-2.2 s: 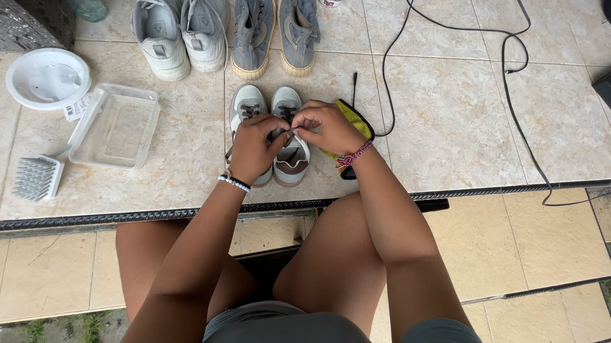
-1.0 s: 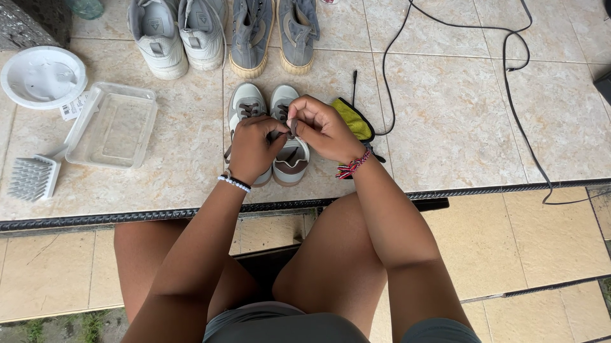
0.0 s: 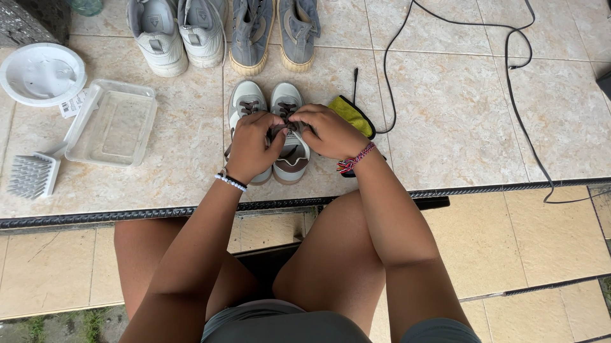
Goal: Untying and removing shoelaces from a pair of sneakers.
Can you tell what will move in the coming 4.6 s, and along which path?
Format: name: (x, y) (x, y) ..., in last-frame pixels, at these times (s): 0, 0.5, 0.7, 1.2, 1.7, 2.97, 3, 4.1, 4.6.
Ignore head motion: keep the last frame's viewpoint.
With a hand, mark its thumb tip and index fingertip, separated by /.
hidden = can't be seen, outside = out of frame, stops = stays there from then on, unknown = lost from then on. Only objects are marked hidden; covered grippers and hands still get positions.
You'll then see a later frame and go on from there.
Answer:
left hand: (285, 129)/(284, 127) (284, 134)/(287, 127) (285, 133)/(285, 127) (283, 132)/(280, 130) (280, 131)/(283, 128) (281, 128)/(275, 135) (281, 129)/(275, 135) (278, 137)/(275, 121) (277, 140)/(272, 116)
right hand: (306, 130)/(290, 120) (289, 133)/(293, 133) (290, 130)/(295, 130) (336, 91)/(327, 98) (293, 154)/(289, 130) (313, 108)/(317, 94) (314, 109)/(315, 96) (292, 135)/(287, 128) (293, 146)/(293, 141)

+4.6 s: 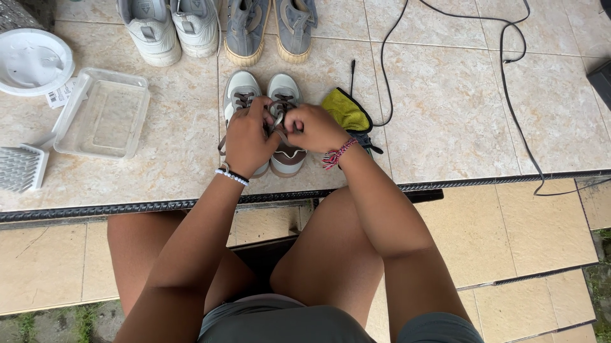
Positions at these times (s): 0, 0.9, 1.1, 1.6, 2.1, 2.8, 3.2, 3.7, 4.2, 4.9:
left hand: (275, 131)/(270, 107) (272, 130)/(272, 123) (275, 130)/(275, 124) (273, 128)/(271, 125) (273, 128)/(266, 123) (272, 126)/(268, 122) (271, 125)/(267, 122) (270, 126)/(269, 124) (273, 130)/(267, 131) (275, 133)/(269, 131)
right hand: (291, 138)/(291, 132) (293, 131)/(282, 120) (293, 130)/(286, 123) (288, 136)/(285, 130) (277, 114)/(278, 116) (285, 124)/(284, 118) (283, 126)/(281, 123) (288, 126)/(288, 128) (284, 120)/(281, 131) (281, 128)/(282, 129)

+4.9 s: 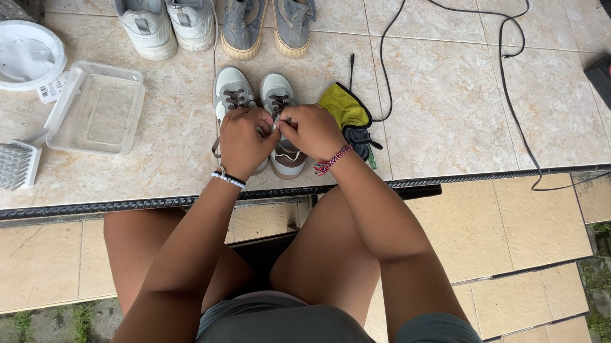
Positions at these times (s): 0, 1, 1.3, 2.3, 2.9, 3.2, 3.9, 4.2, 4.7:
brown shoelace: (278, 111) (282, 113) (284, 112) (280, 110) (282, 112) (284, 113) (286, 112) (286, 111) (288, 119)
left hand: (276, 129)/(269, 127) (273, 131)/(272, 118) (273, 129)/(271, 118) (278, 128)/(270, 119) (272, 129)/(268, 119) (271, 129)/(268, 118) (274, 124)/(283, 112) (271, 123)/(281, 115) (277, 121)/(270, 135)
right hand: (282, 124)/(283, 124) (293, 111)/(285, 118) (294, 108)/(294, 123) (282, 125)/(284, 128) (294, 115)/(294, 124) (301, 106)/(299, 115) (294, 128)/(294, 112) (298, 124)/(291, 106) (303, 120)/(294, 109)

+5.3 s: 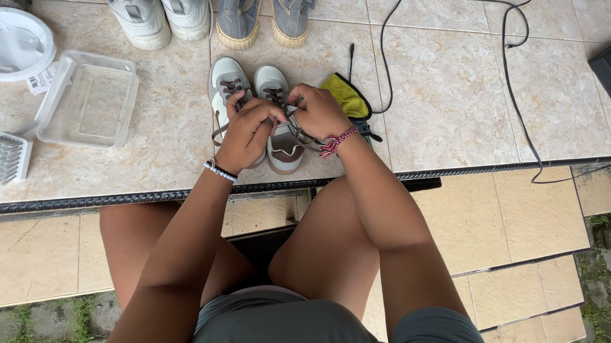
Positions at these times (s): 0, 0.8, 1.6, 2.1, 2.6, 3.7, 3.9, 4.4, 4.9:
brown shoelace: (287, 114) (290, 112) (290, 112) (285, 105) (279, 97) (275, 96) stops
left hand: (265, 115)/(283, 123) (270, 112)/(277, 123) (285, 115)/(282, 119) (279, 120)/(263, 98) (266, 108)/(264, 104) (263, 102)/(265, 101) stops
right hand: (301, 110)/(291, 102) (302, 108)/(293, 102) (301, 110)/(295, 107) (298, 111)/(288, 96) (298, 105)/(283, 100) (285, 110)/(283, 110) (277, 111)/(276, 105) (281, 112)/(278, 103) (278, 107)/(274, 101)

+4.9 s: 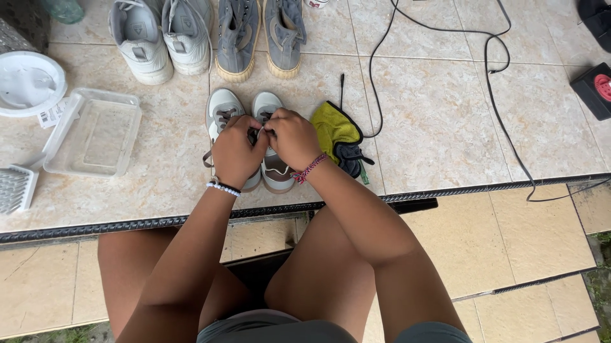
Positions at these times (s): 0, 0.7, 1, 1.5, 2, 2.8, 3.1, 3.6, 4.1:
right hand: (271, 136)/(267, 130) (286, 118)/(280, 112) (283, 131)/(274, 120) (283, 129)/(280, 124) (273, 138)/(275, 133) (275, 139)/(276, 138) (281, 121)/(276, 132) (270, 133)/(267, 131) (283, 119)/(274, 124)

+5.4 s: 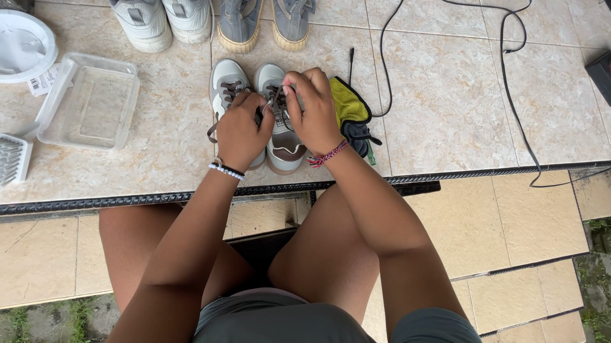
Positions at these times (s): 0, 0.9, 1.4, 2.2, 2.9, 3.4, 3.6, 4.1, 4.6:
brown shoelace: (279, 99) (287, 110) (282, 112) (278, 106) (278, 102) (280, 97) (279, 94) (275, 96) (281, 104)
left hand: (267, 106)/(265, 107) (263, 111)/(264, 111) (269, 119)/(275, 110) (271, 110)/(268, 107) (273, 107)/(270, 103) (270, 116)/(273, 98) (287, 117)/(276, 99) (284, 115)/(275, 96) (281, 115)/(279, 103)
right hand: (289, 85)/(285, 83) (305, 86)/(293, 82) (289, 121)/(291, 110) (287, 118)/(290, 108) (287, 110)/(285, 105) (289, 99)/(285, 95) (287, 99)/(281, 98) (279, 101)/(280, 105) (290, 111)/(287, 106)

